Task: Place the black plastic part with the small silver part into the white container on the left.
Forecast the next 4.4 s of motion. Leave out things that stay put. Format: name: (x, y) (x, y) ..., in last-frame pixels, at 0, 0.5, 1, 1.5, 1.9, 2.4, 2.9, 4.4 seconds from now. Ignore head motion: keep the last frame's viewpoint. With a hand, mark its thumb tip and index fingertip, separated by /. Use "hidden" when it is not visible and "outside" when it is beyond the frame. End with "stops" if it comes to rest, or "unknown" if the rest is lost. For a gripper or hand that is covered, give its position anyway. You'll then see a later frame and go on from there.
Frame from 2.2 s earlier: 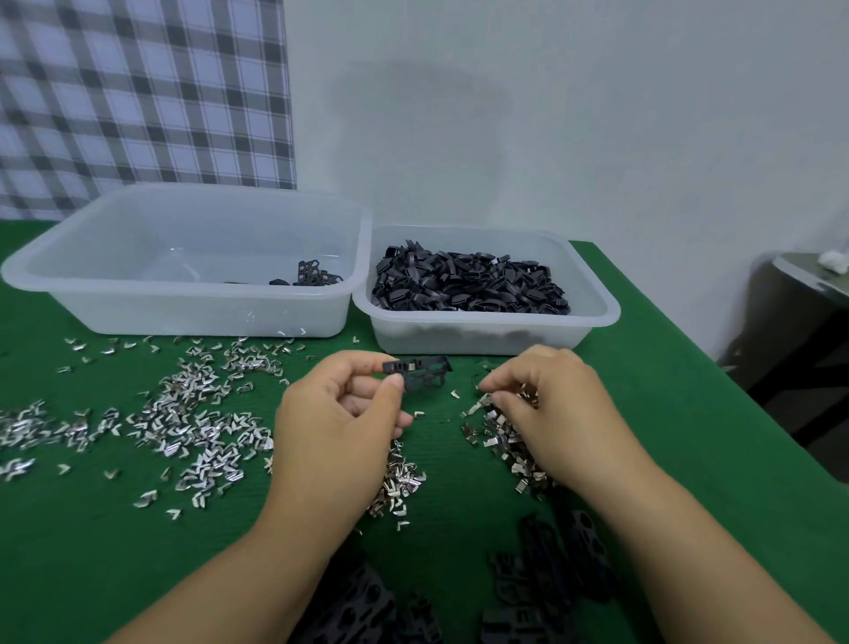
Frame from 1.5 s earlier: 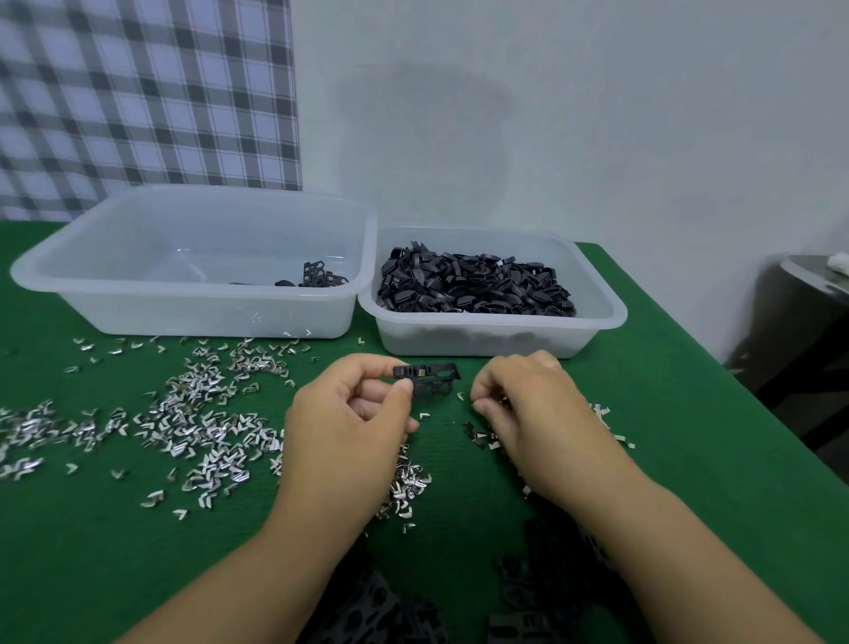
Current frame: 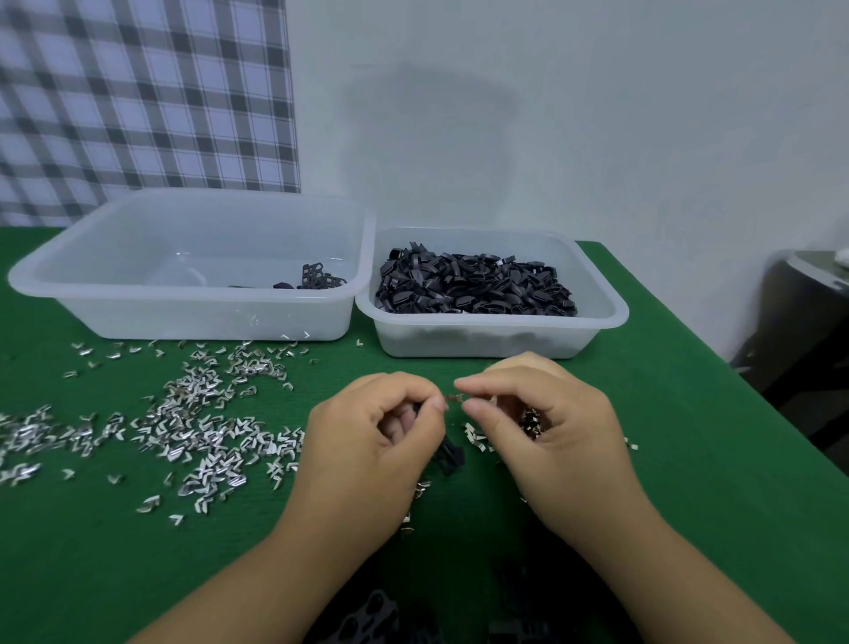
black plastic housing: (444, 451) (449, 396) (448, 396) (447, 402) (442, 394) (419, 373) (422, 372) (444, 397)
flat silver metal clip: (458, 397) (474, 380) (469, 388) (458, 397) hidden hidden hidden hidden
small bent silver piece: hidden hidden hidden hidden hidden hidden (417, 466) (462, 386)
left hand: (444, 404)/(450, 413) (432, 402)/(451, 381) (434, 405)/(448, 384) (432, 409)/(453, 394) (433, 401)/(442, 394) (401, 379)/(403, 369) (402, 376)/(404, 367) (437, 403)/(433, 400)
right hand: (465, 399)/(450, 382) (486, 383)/(483, 379) (485, 389)/(484, 383) (467, 402)/(466, 397) (462, 390)/(461, 396) (418, 486)/(412, 479) (418, 467)/(423, 470) (463, 392)/(459, 368)

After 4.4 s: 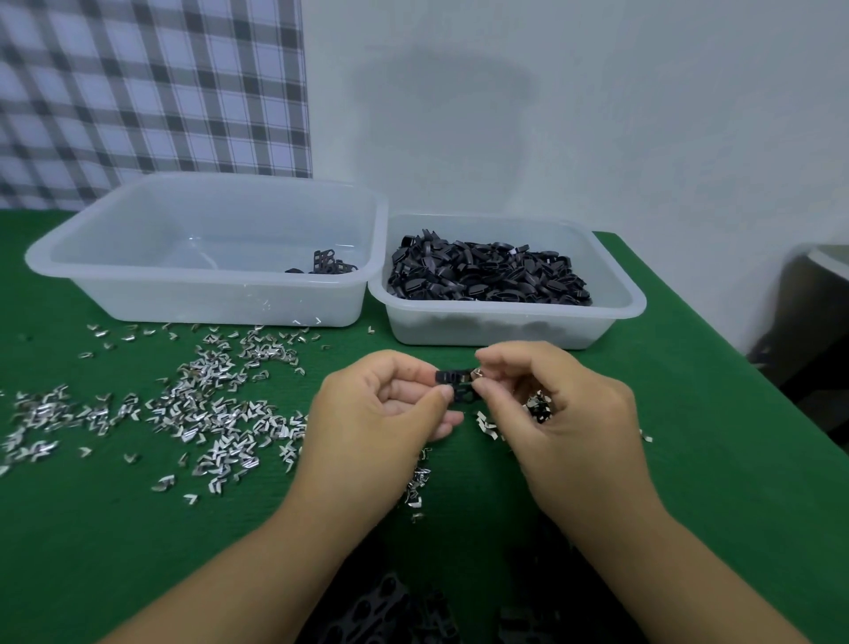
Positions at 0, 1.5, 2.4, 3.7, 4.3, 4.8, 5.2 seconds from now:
black plastic housing: (458, 384) (472, 392) (417, 353) (447, 375) (455, 384) (454, 389) (464, 389)
small bent silver piece: hidden hidden (418, 447) (475, 370) (463, 378) (463, 385) hidden
left hand: (451, 391)/(447, 387) (451, 396)/(448, 371) (393, 361)/(405, 342) (430, 378)/(441, 358) (447, 390)/(462, 370) (446, 398)/(472, 380) (446, 393)/(471, 374)
right hand: (477, 380)/(474, 355) (456, 398)/(451, 394) (411, 452)/(407, 442) (481, 380)/(472, 362) (474, 383)/(479, 379) (472, 388)/(475, 383) (468, 400)/(460, 385)

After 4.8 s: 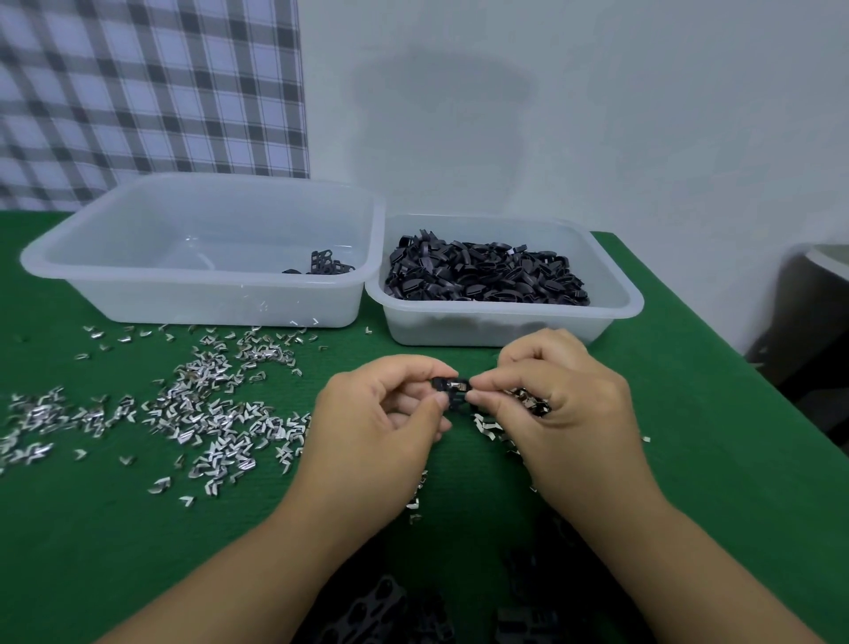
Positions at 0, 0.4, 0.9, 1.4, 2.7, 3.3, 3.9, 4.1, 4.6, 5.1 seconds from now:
small black plastic cap: hidden hidden hidden hidden (508, 373) (513, 378) (498, 384) (497, 386) (496, 385) (485, 389)
left hand: (443, 399)/(468, 381) (443, 394)/(468, 375) (443, 385)/(448, 390) (442, 388)/(447, 394) (422, 371)/(432, 377) (427, 371)/(440, 379) (435, 378)/(444, 384) (438, 381)/(447, 387) stops
right hand: (469, 389)/(472, 384) (465, 402)/(456, 387) (486, 288)/(467, 269) (468, 273)/(471, 267) (510, 381)/(500, 355) (508, 382)/(500, 359) (492, 394)/(487, 369) (491, 396)/(491, 376) (498, 394)/(490, 377) (487, 390)/(476, 385)

